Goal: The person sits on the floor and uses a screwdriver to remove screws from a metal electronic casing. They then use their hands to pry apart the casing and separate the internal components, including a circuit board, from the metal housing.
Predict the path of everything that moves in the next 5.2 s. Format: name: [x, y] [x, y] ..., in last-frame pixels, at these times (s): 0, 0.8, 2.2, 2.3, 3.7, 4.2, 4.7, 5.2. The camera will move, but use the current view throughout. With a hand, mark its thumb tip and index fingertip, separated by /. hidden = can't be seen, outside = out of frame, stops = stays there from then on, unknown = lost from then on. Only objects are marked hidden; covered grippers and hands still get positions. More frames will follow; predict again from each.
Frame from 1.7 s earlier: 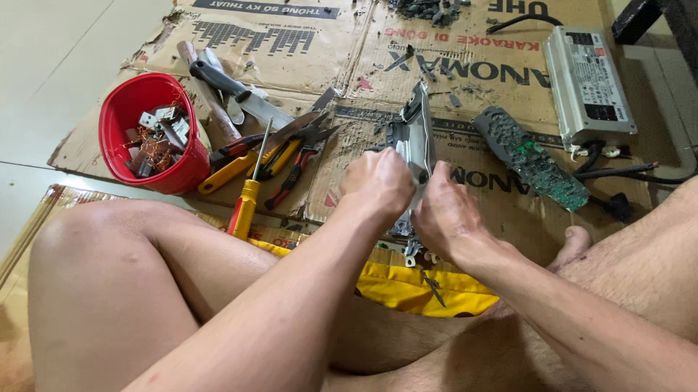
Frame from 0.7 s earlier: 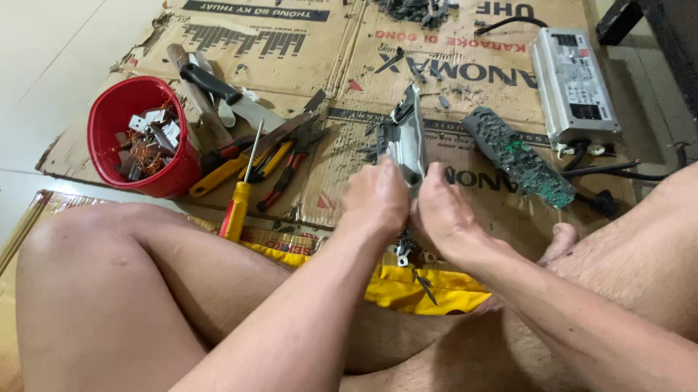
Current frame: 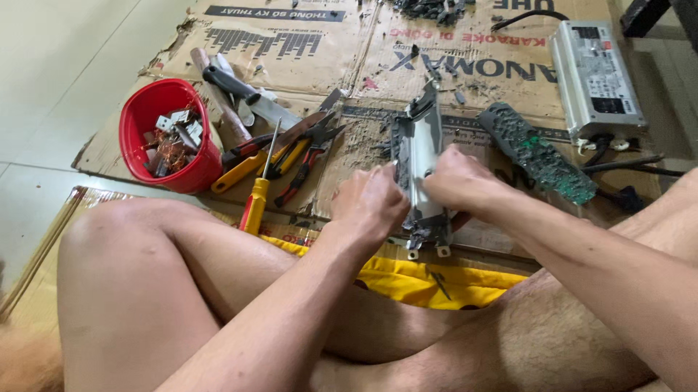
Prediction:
left hand: [391, 196]/[390, 185] [389, 174]/[383, 188] [408, 190]/[394, 201] [405, 190]/[395, 198] [403, 181]/[399, 188] [398, 181]/[394, 192] [395, 168]/[392, 174] [409, 165]/[403, 170]
right hand: [434, 190]/[452, 161] [433, 171]/[450, 152] [419, 181]/[450, 157] [421, 175]/[452, 154] [423, 178]/[457, 151] [422, 182]/[453, 151] [423, 174]/[447, 154] [425, 182]/[453, 159]

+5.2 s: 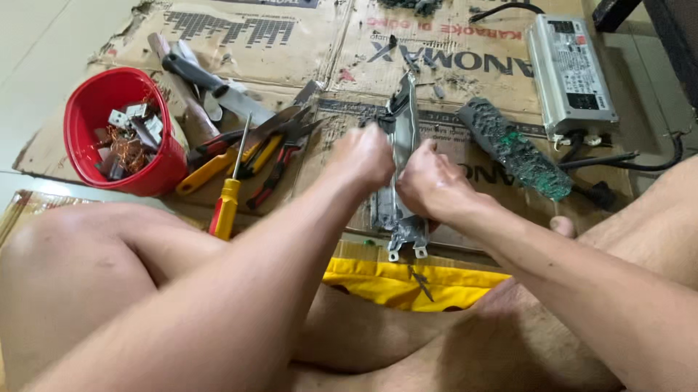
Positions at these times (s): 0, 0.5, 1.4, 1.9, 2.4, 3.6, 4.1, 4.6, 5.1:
open metal casing: [400, 166] [401, 161] [398, 166] [399, 167] [397, 164] [420, 162] stops
left hand: [388, 162]/[382, 167] [380, 168]/[375, 169] [382, 143]/[382, 145] [370, 131]/[370, 127] [361, 137]/[366, 129] [415, 170]/[402, 179] [400, 187]/[394, 190] [401, 166]/[403, 178] [400, 167]/[400, 180]
right hand: [404, 179]/[432, 155] [407, 177]/[432, 155] [408, 174]/[430, 157] [411, 173]/[431, 159] [408, 170]/[424, 154] [429, 174]/[458, 145] [432, 175]/[456, 146] [430, 171]/[457, 145] [425, 174]/[451, 151]

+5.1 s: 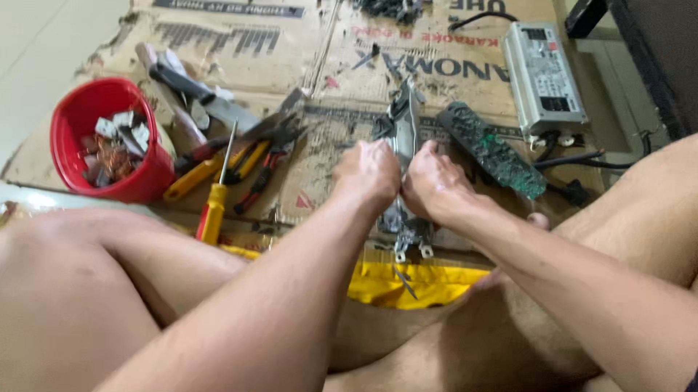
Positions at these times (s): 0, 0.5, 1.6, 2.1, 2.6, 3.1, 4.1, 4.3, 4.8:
open metal casing: [406, 166] [405, 166] [403, 168] [399, 168] [405, 147] [402, 144] [416, 147] [414, 148] [406, 154]
amber-handled screwdriver: hidden hidden hidden hidden [344, 204] [305, 189] stops
yellow-handled knife: [224, 160] [224, 160] [224, 160] [224, 160] [224, 160] [224, 160] [233, 166] [236, 186] [323, 202]
yellow and red screwdriver: [218, 192] [218, 192] [218, 192] [218, 192] [218, 192] [202, 200] [164, 218] [193, 209] [193, 209]
left hand: [386, 169]/[387, 182] [403, 188]/[385, 199] [385, 190]/[379, 192] [368, 201]/[375, 193] [346, 214]/[349, 207] [248, 169]/[250, 159] [265, 156]/[257, 156] [287, 160]/[298, 144] [366, 181]/[353, 193]
right hand: [411, 175]/[434, 153] [421, 166]/[437, 153] [416, 173]/[437, 153] [399, 184]/[430, 151] [423, 149]/[425, 128] [421, 160]/[427, 126] [445, 151]/[443, 121] [437, 169]/[435, 148] [432, 175]/[424, 151]

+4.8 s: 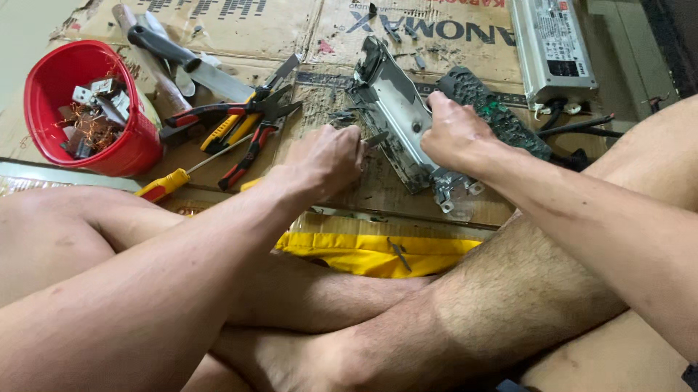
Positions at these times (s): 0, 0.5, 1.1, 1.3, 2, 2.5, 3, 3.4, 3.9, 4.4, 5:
open metal casing: [404, 120] [404, 120] [404, 120] [405, 119] [407, 120] [399, 117] [387, 116] [395, 116] [390, 114] [393, 118] [392, 122]
yellow-handled knife: [313, 161] [310, 180] [312, 195] [297, 176] [310, 153] [315, 149] [306, 132] [323, 142] [300, 149] [314, 175] [314, 193]
left hand: [361, 148]/[348, 162] [368, 169]/[353, 187] [361, 180]/[353, 186] [345, 152]/[338, 161] [365, 171]/[364, 181] [371, 170]/[365, 188] [352, 138]/[340, 149] [354, 154]/[336, 171] [352, 149]/[343, 161] [383, 155]/[374, 163] [381, 173]/[371, 181]
right hand: [431, 141]/[423, 117] [433, 133]/[427, 112] [427, 133]/[426, 111] [426, 134]/[425, 113] [432, 135]/[429, 121] [429, 136]/[426, 120] [431, 143]/[424, 117] [421, 155]/[425, 109] [401, 103]/[407, 100] [391, 102]/[397, 99] [363, 103]/[377, 110]

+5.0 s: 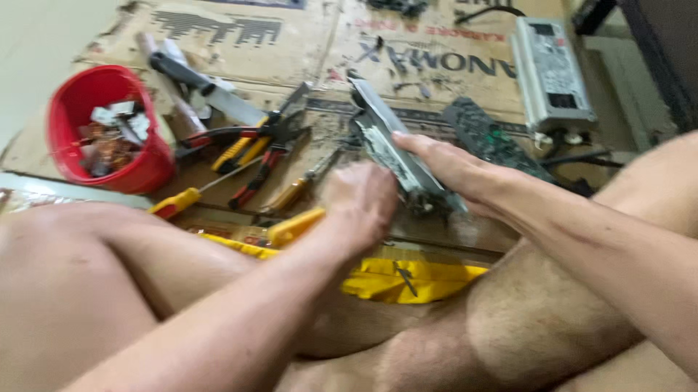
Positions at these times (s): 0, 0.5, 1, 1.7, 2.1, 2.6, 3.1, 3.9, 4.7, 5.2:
yellow-handled knife: [322, 216] [308, 183] [300, 185] [317, 201] [312, 186] [311, 201] [311, 199] [314, 203] [311, 192] [310, 194]
left hand: [385, 195]/[374, 203] [366, 174]/[362, 174] [360, 171]/[352, 178] [381, 187]/[374, 194] [384, 180]/[374, 182] [378, 181]/[369, 187] [381, 186]/[378, 194] [394, 183]/[392, 197] [376, 181]/[372, 190] [384, 195]/[377, 203]
right hand: [370, 130]/[383, 135] [366, 129]/[385, 141] [379, 127]/[393, 151] [378, 121]/[393, 135] [377, 115]/[395, 137] [395, 120]/[400, 138] [394, 119]/[406, 133] [398, 112]/[410, 132] stops

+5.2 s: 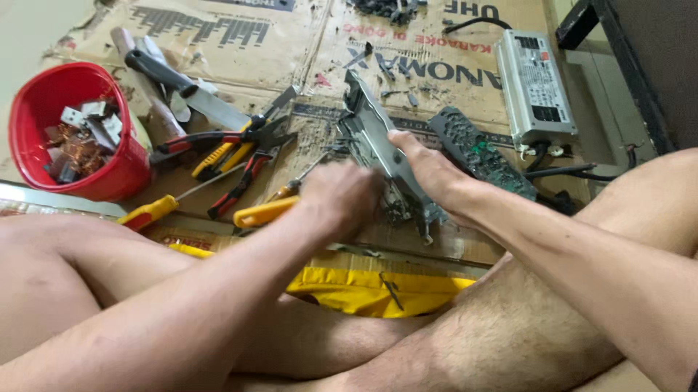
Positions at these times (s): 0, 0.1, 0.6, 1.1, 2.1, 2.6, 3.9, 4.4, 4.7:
yellow-handled knife: [299, 203] [300, 201] [296, 198] [299, 199] [298, 201] [289, 186] [299, 193] [287, 180] [256, 189]
left hand: [375, 204]/[367, 211] [374, 198]/[372, 209] [365, 184]/[362, 193] [371, 195]/[368, 204] [369, 189]/[362, 194] [365, 178]/[357, 183] [372, 184]/[367, 193] [350, 183]/[351, 166] [302, 199]/[317, 187]
right hand: [390, 122]/[401, 146] [387, 120]/[399, 145] [392, 127]/[404, 151] [386, 122]/[399, 144] [386, 123]/[400, 147] [386, 123]/[400, 146] [380, 119]/[397, 147] [380, 122]/[392, 141] [374, 171]/[387, 156]

